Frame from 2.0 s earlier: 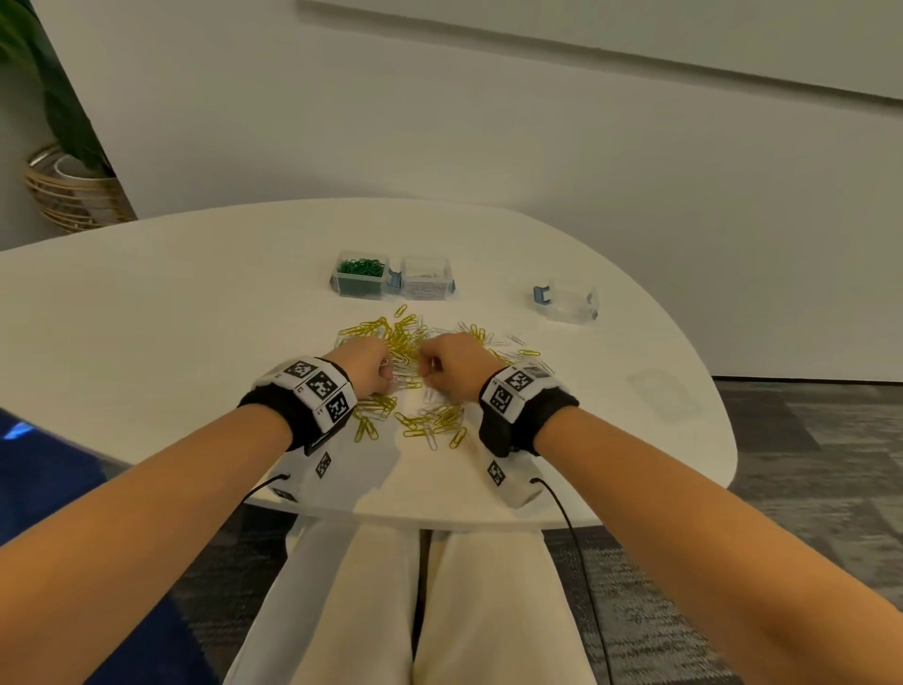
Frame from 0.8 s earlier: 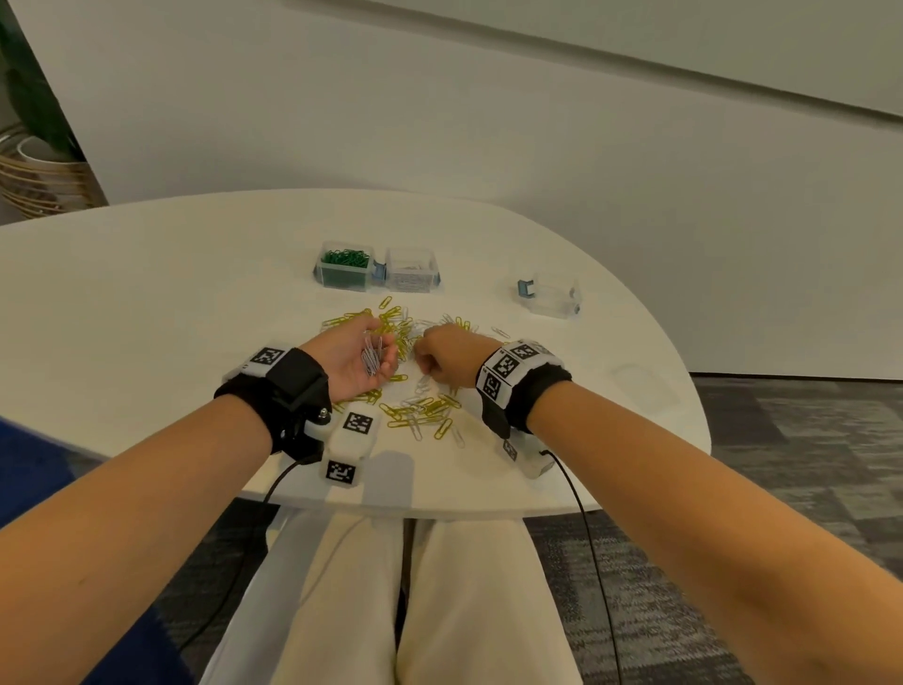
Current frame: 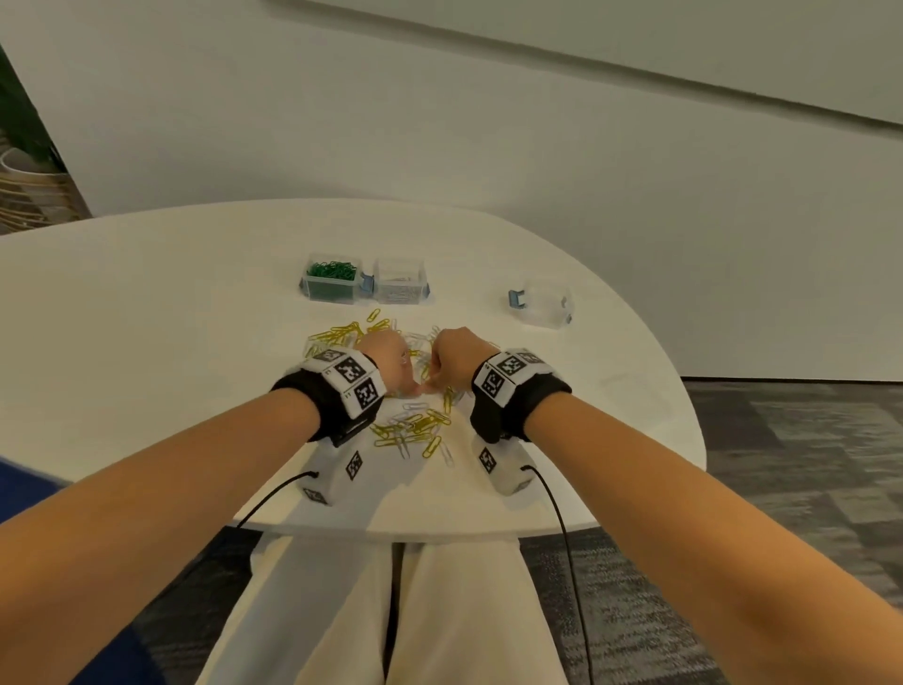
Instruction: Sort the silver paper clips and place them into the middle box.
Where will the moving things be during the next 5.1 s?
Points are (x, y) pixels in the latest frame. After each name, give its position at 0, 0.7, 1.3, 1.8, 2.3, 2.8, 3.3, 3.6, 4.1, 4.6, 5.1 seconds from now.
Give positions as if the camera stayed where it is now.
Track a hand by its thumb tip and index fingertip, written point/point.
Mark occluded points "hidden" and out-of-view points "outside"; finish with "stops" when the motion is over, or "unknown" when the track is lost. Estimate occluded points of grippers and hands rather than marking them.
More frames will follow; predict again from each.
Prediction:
bunch of silver paper clips: (381, 347) (385, 343) hidden hidden (392, 258) hidden hidden hidden hidden hidden hidden
small bunch of silver paper clips: hidden (470, 364) (476, 334) (480, 309) hidden hidden hidden hidden hidden hidden hidden
left hand: (423, 391)/(398, 385) (399, 328)/(396, 331) (424, 365)/(427, 349) (424, 321)/(420, 324) (397, 238)/(407, 247) (401, 229)/(416, 251) (374, 333)/(368, 322) (361, 365)/(358, 353) (440, 392)/(451, 357) (416, 370)/(419, 367) (476, 461)/(479, 454)
right hand: (426, 385)/(440, 364) (450, 349)/(449, 356) (455, 349)/(469, 356) (479, 324)/(467, 303) (425, 364)/(438, 355) (427, 276)/(437, 281) (401, 320)/(398, 311) (407, 358)/(407, 352) (492, 401)/(490, 368) (548, 368)/(531, 361) (490, 420)/(484, 397)

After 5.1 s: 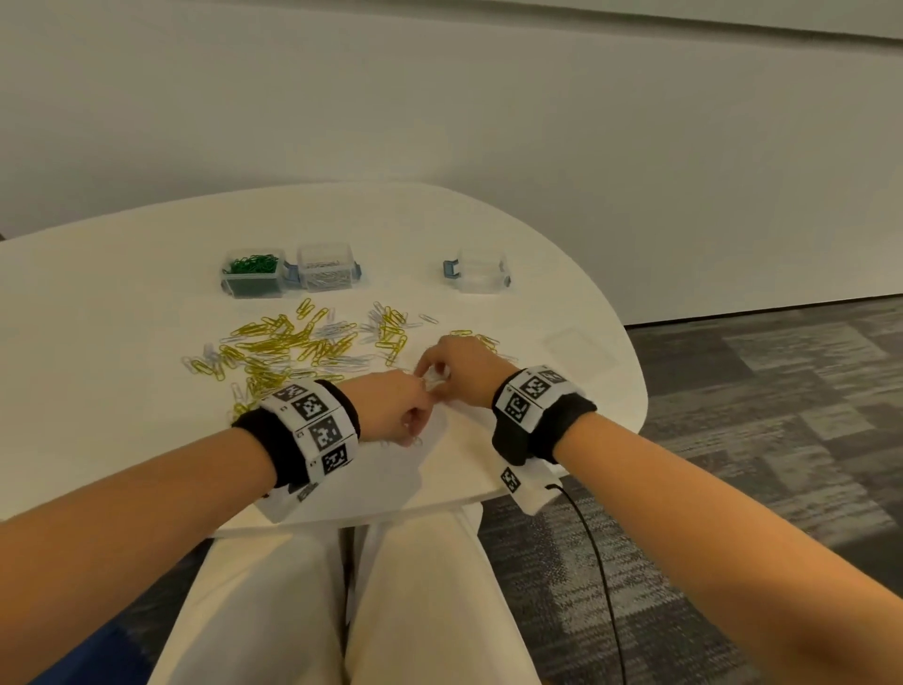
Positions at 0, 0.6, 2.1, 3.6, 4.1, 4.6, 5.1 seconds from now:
bunch of silver paper clips: hidden (403, 380) hidden (396, 380) (378, 360) (375, 366) (372, 371)
left hand: (413, 438)/(415, 431) (398, 345)/(431, 361) (410, 379)/(403, 374) (394, 337)/(425, 349) (416, 366)/(388, 377) (402, 387)/(394, 388) (384, 347)/(396, 348)
right hand: (427, 395)/(421, 374) (419, 350)/(425, 350) (469, 366)/(464, 367) (388, 354)/(395, 347) (426, 418)/(446, 387) (414, 399)/(433, 398) (432, 398)/(435, 398)

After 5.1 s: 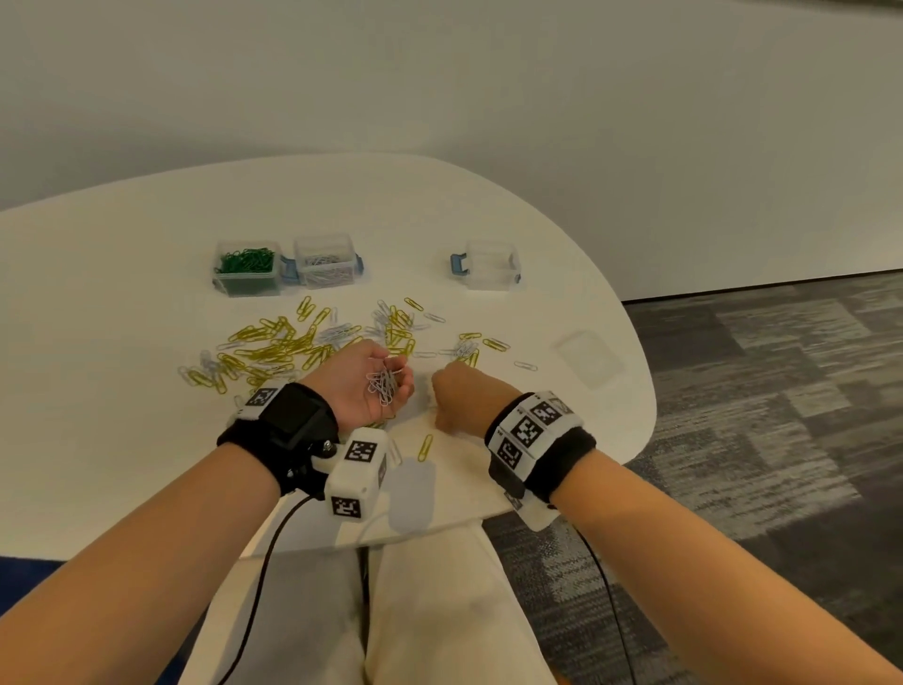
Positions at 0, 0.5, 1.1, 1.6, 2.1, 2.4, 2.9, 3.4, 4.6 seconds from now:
bunch of silver paper clips: (382, 384) (386, 375) (384, 339) hidden hidden hidden hidden hidden hidden
small bunch of silver paper clips: hidden hidden hidden hidden (494, 326) (500, 338) (512, 340) (525, 342) (495, 344)
left hand: (394, 357)/(407, 360) (397, 346)/(418, 348) (400, 320)/(409, 315) (335, 187)/(352, 232) (436, 357)/(428, 341) (433, 350)/(429, 347) (456, 367)/(441, 365) (439, 311)/(442, 309) (488, 338)/(486, 354)
right hand: (442, 408)/(446, 407) (447, 397)/(436, 379) (446, 301)/(440, 296) (470, 339)/(460, 329) (470, 336)/(471, 333) (499, 320)/(498, 321) (471, 366)/(477, 366) (530, 308)/(510, 315) (500, 346)/(487, 320)

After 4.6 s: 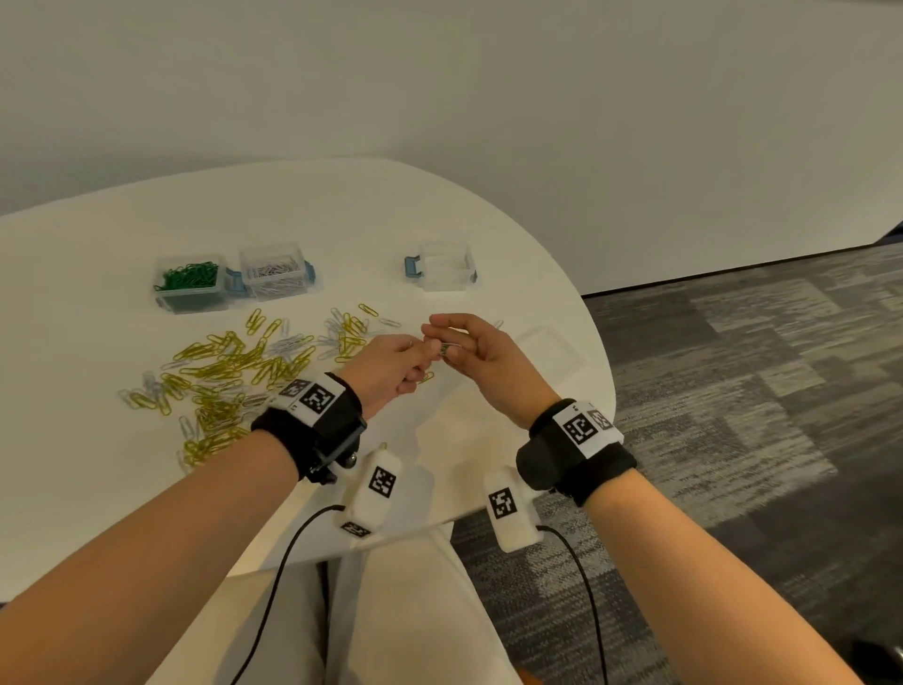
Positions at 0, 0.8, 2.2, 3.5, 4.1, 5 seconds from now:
small bunch of silver paper clips: (444, 347) (443, 349) (434, 347) (422, 329) (412, 343) (431, 347)
bunch of silver paper clips: hidden (397, 349) (401, 333) (396, 340) (382, 336) hidden
left hand: (438, 341)/(436, 358) (427, 350)/(419, 362) (419, 324)/(415, 332) (412, 329)/(409, 334) (404, 331)/(406, 340) (424, 339)/(419, 356)
right hand: (449, 349)/(436, 323) (451, 354)/(447, 352) (440, 349)/(441, 350) (418, 341)/(425, 344) (417, 338)/(419, 335) (434, 349)/(429, 344)

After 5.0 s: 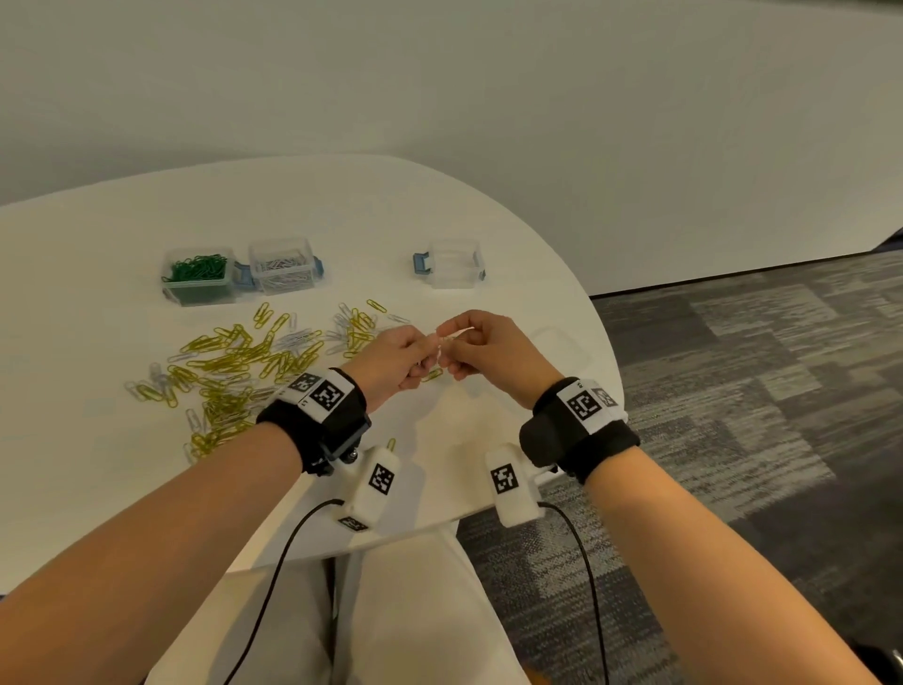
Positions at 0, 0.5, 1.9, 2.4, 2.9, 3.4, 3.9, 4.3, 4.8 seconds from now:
bunch of silver paper clips: hidden hidden (420, 327) (355, 317) (271, 245) hidden hidden hidden hidden
left hand: (435, 335)/(431, 352) (399, 324)/(402, 330) (434, 314)/(430, 318) (369, 283)/(374, 283) (274, 217)/(282, 217) (339, 333)/(335, 320) (344, 350)/(339, 343) (335, 301)/(340, 296) (342, 334)/(336, 318)
right hand: (446, 344)/(441, 340) (508, 324)/(502, 316) (479, 346)/(491, 351) (334, 297)/(338, 285) (386, 304)/(384, 293) (388, 307)/(388, 301) (378, 325)/(391, 328) (400, 278)/(388, 279) (366, 308)/(367, 305)

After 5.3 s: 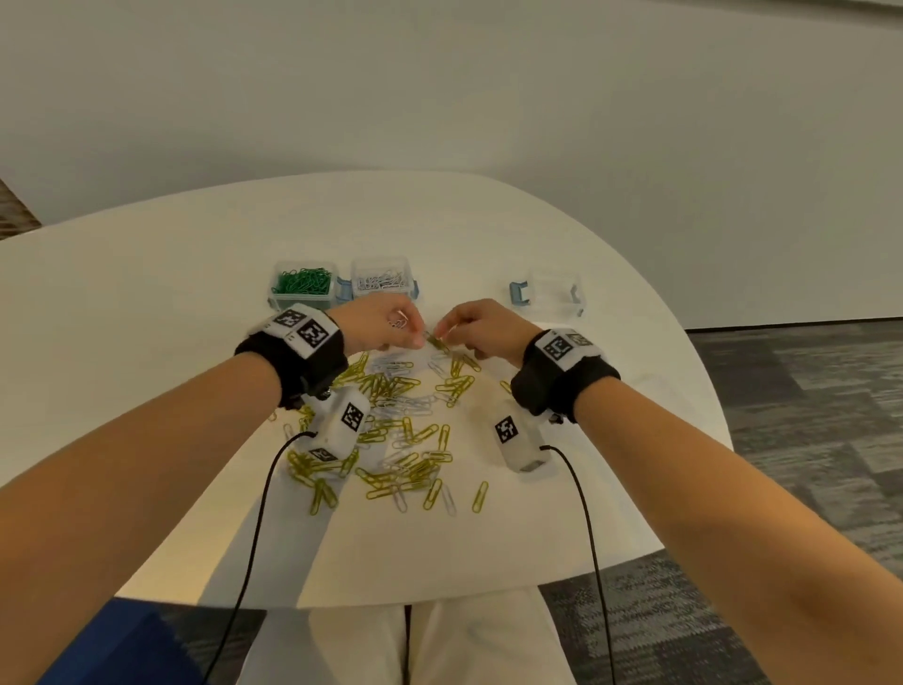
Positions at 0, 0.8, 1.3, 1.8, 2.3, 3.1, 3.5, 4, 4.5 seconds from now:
bunch of silver paper clips: (401, 319) (366, 329) (360, 331) (354, 334) (347, 336) (353, 359) (370, 344) (355, 314) (363, 247)
bunch of silver paper clips: hidden (452, 328) (443, 330) (433, 333) (424, 336) hidden hidden hidden (408, 244)
left hand: (425, 341)/(425, 332) (391, 344)/(381, 340) (375, 339)/(368, 346) (374, 335)/(362, 349) (367, 323)/(357, 314) (376, 382)/(361, 382) (389, 372)/(382, 360) (376, 311)/(360, 311) (352, 211)/(381, 221)
right hand: (446, 337)/(439, 339) (431, 298)/(431, 314) (388, 369)/(413, 365) (400, 329)/(417, 338) (404, 328)/(416, 330) (410, 365)/(427, 376) (436, 294)/(425, 314) (416, 296)/(434, 310) (414, 209)/(398, 219)

